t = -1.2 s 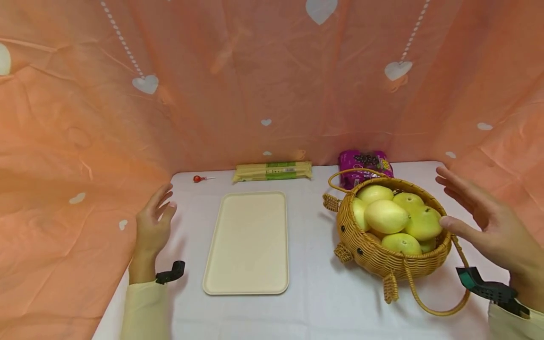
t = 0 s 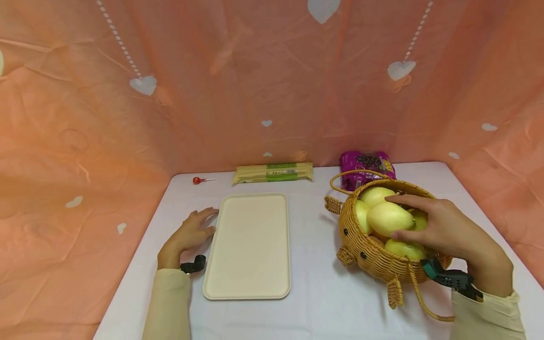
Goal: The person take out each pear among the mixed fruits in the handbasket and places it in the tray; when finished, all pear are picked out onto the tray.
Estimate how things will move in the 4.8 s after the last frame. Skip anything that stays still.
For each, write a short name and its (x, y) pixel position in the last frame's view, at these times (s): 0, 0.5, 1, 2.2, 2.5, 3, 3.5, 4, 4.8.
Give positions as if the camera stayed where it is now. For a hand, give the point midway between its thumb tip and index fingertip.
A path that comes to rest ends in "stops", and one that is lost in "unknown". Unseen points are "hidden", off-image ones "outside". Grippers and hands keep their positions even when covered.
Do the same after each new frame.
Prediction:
pale yellow-green pear: (390, 219) (399, 205) (377, 197) (244, 192) (236, 196) (234, 204) stops
right hand: (385, 218) (395, 206) (377, 199) (239, 191) (232, 193) (228, 199) (236, 199) (253, 229) (408, 229)

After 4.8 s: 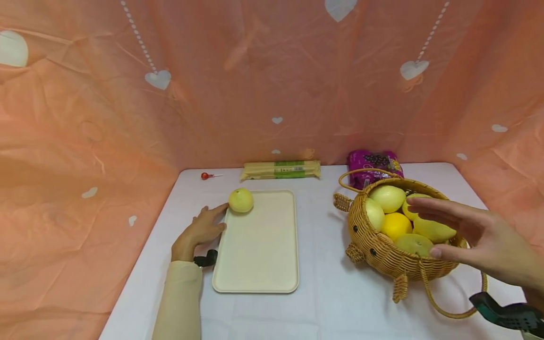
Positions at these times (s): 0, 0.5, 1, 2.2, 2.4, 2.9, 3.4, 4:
yellow-green pear with stem: (434, 226) (434, 226) (434, 224) (405, 212) (386, 210) (335, 213) (296, 210) (263, 201)
right hand: (419, 226) (452, 212) (436, 219) (406, 210) (386, 211) (335, 211) (293, 208) (260, 197)

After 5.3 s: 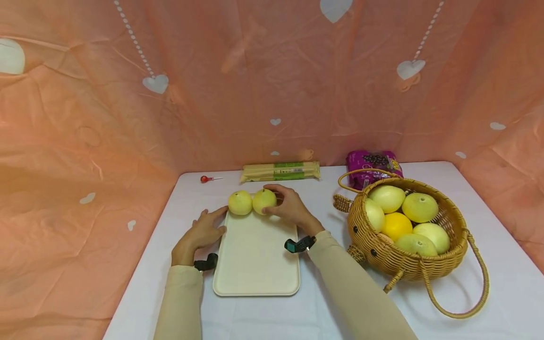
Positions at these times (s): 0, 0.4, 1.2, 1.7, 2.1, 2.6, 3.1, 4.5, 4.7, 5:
greenish pear: (416, 246) (416, 246) (416, 246) (416, 246) (416, 246) (416, 246) (413, 244) (410, 228) (410, 223) (394, 220)
right hand: (260, 198) (261, 200) (284, 224) (371, 226) (413, 226) (414, 232) (406, 240) (405, 224) (405, 220) (393, 218)

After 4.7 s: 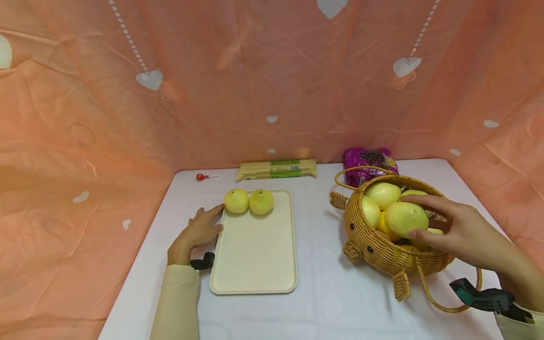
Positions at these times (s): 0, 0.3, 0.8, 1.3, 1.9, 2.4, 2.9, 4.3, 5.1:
greenish pear: (406, 220) (391, 218) (339, 215) (285, 216) (251, 220) (238, 223) (236, 226) stops
right hand: (402, 217) (389, 216) (336, 212) (282, 214) (248, 217) (235, 220) (231, 222) (306, 240) (395, 218)

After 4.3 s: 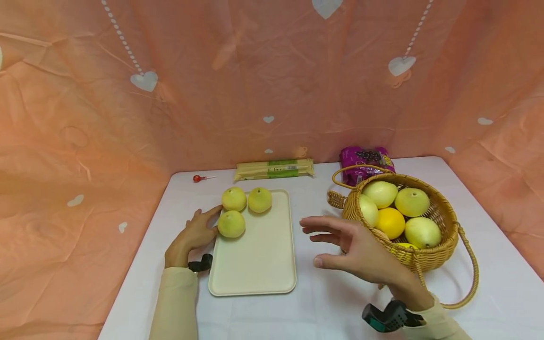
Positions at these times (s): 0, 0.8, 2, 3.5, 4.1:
pale yellow-green pear: (368, 211) (368, 211) (368, 209) (382, 209) (360, 213)
right hand: (305, 240) (393, 216) (360, 209) (380, 207) (359, 211)

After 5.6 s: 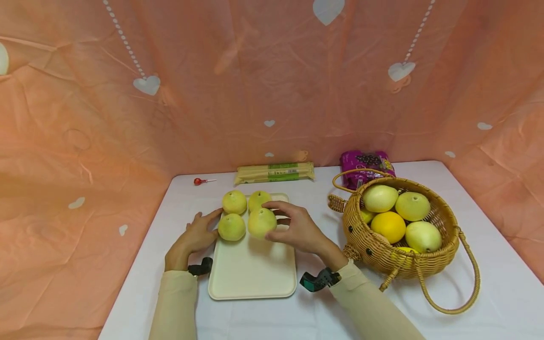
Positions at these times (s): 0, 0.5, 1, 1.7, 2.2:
right hand: (261, 221) (259, 225) (258, 223) (285, 232) (364, 237)

